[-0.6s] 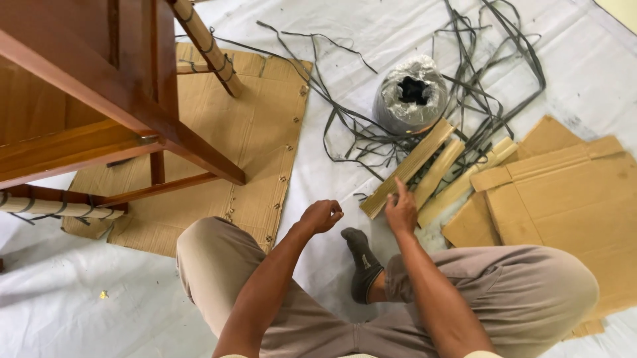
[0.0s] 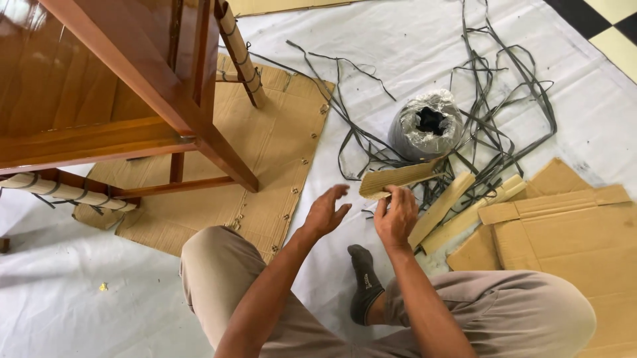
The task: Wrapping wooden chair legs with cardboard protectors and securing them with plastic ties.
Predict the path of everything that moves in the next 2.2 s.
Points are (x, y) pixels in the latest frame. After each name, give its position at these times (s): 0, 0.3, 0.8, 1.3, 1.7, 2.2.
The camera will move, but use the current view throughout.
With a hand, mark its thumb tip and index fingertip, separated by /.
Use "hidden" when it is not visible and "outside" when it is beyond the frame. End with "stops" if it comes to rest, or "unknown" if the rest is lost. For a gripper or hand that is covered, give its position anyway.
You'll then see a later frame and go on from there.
folded corrugated cardboard strip: (398, 179) (350, 176) (297, 151) (230, 140) (222, 137) (223, 135)
left hand: (350, 206)/(348, 191) (343, 187)/(339, 149) (292, 157)/(288, 149) (230, 149)/(224, 146) (221, 141)/(201, 130) (239, 140)/(217, 128)
right hand: (383, 197)/(388, 187) (368, 178)/(361, 174) (312, 153)/(315, 141) (232, 140)/(242, 117) (220, 139)/(226, 115) (216, 138)/(223, 112)

